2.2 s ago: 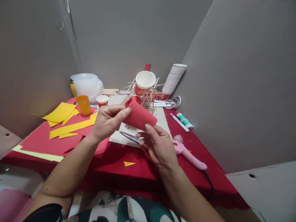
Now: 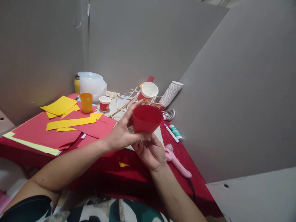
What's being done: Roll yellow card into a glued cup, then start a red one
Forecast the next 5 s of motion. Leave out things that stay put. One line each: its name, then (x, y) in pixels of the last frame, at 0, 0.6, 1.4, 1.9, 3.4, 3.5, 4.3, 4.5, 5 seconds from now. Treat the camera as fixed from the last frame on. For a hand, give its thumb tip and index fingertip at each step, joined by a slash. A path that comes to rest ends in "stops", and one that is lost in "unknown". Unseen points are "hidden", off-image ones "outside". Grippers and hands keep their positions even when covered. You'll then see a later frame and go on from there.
rolled red card: (147, 120) (170, 115) (129, 146) (130, 157) (134, 160) (134, 161) (133, 157) (133, 160) (132, 157)
left hand: (153, 137)/(144, 99) (148, 128)/(142, 103) (146, 126)/(149, 124) (149, 148)/(147, 146) (146, 153)/(149, 149) (147, 154)/(149, 151) (151, 143)/(148, 143) (147, 152)/(146, 151) (145, 154)/(142, 152)
right hand: (148, 130)/(142, 126) (167, 124)/(161, 123) (140, 149)/(144, 157) (141, 154)/(149, 162) (147, 154)/(148, 159) (147, 153)/(147, 160) (144, 156)/(150, 163) (144, 158)/(148, 164) (143, 157)/(140, 158)

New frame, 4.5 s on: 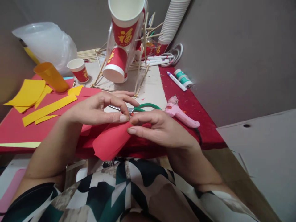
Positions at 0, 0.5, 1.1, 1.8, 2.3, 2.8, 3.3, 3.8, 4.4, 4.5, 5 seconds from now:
rolled red card: (112, 139) (112, 135) (112, 136) (140, 79) (128, 88) (128, 89) (129, 91) (129, 91) (129, 91) (130, 90) (131, 87)
left hand: (129, 125)/(129, 122) (126, 128)/(123, 125) (128, 125)/(123, 125) (114, 83)/(115, 75) (125, 102)/(122, 87) (122, 105)/(126, 103) (120, 97)/(117, 94) (125, 104)/(121, 107) (115, 90)/(111, 107) (115, 89)/(110, 105) (112, 87)/(109, 101)
right hand: (127, 132)/(136, 136) (126, 130)/(125, 132) (124, 128)/(125, 128) (155, 86)/(160, 97) (146, 91)/(154, 103) (144, 92)/(152, 105) (146, 93)/(155, 110) (147, 93)/(155, 111) (150, 95)/(152, 114) (150, 95)/(151, 113) (149, 98)/(147, 100)

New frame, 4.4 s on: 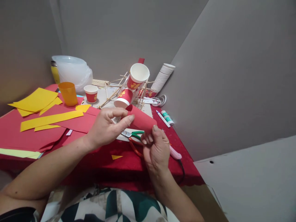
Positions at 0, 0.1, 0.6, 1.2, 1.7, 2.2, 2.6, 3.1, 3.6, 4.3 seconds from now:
rolled red card: (141, 120) (142, 119) (142, 117) (138, 121) (150, 119) (144, 119) (140, 118) (151, 113) (132, 121) (129, 129)
left hand: (136, 118)/(127, 128) (135, 116)/(127, 126) (133, 115)/(126, 123) (132, 115)/(126, 124) (124, 100)/(128, 98) (144, 146)/(145, 107) (143, 139)/(141, 111) (134, 114)/(129, 92) (127, 110)/(129, 100) (131, 124)/(129, 120)
right hand: (154, 125)/(153, 140) (154, 126)/(152, 139) (152, 127)/(150, 128) (149, 125)/(147, 126) (146, 124)/(144, 121) (135, 127)/(130, 124) (130, 130)/(126, 124) (140, 124)/(137, 119) (131, 129)/(126, 124) (129, 134)/(123, 130)

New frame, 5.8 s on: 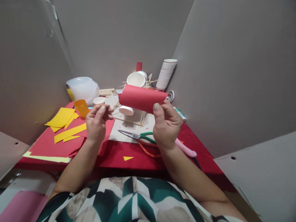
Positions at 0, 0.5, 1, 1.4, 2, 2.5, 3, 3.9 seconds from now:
rolled red card: (142, 99) (132, 107) (134, 110) (134, 112) (129, 110) (129, 109) (129, 109) (129, 111)
left hand: (107, 106)/(108, 107) (116, 108)/(117, 109) (119, 110)/(121, 116) (123, 112)/(125, 116) (119, 110)/(121, 111) (119, 110)/(119, 111) (119, 110)/(119, 111) (120, 112)/(121, 113)
right hand: (155, 105)/(152, 115) (144, 111)/(143, 120) (142, 111)/(138, 114) (143, 111)/(138, 110) (155, 107)/(147, 105) (147, 109)/(142, 119) (139, 114)/(138, 120) (138, 116)/(141, 124)

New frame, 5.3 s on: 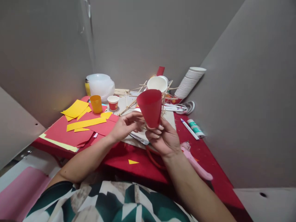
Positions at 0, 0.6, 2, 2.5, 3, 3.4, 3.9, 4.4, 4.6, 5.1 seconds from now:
rolled red card: (150, 108) (151, 112) (205, 90) (202, 91) (178, 94) (162, 101) (134, 118) (125, 119) (125, 118) (125, 123)
left hand: (145, 123)/(143, 117) (142, 126)/(144, 122) (147, 136)/(149, 135) unknown
right hand: (159, 117)/(161, 123) (160, 122)/(161, 126) (205, 107)/(200, 109) (200, 107)/(197, 109) (184, 105)/(179, 109) (173, 112)/(167, 116) (142, 124)/(138, 125) (146, 121)/(141, 125) (144, 123)/(140, 123) (140, 126)/(142, 114)

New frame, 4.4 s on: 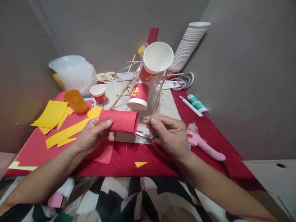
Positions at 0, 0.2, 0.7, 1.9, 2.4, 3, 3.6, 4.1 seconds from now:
rolled red card: (119, 121) (118, 121) (120, 125) (128, 132) (128, 133) (127, 137) stops
left hand: (114, 122)/(114, 129) (113, 120)/(112, 129) (116, 121)/(117, 126) (122, 131)/(113, 138) (120, 128)/(111, 136) (120, 128)/(118, 133) stops
right hand: (149, 120)/(143, 125) (147, 123)/(142, 124) (142, 127)/(142, 112) (145, 126)/(137, 124) (142, 130)/(135, 129) (141, 138)/(132, 138) (142, 147)/(130, 146) (141, 147)/(130, 148)

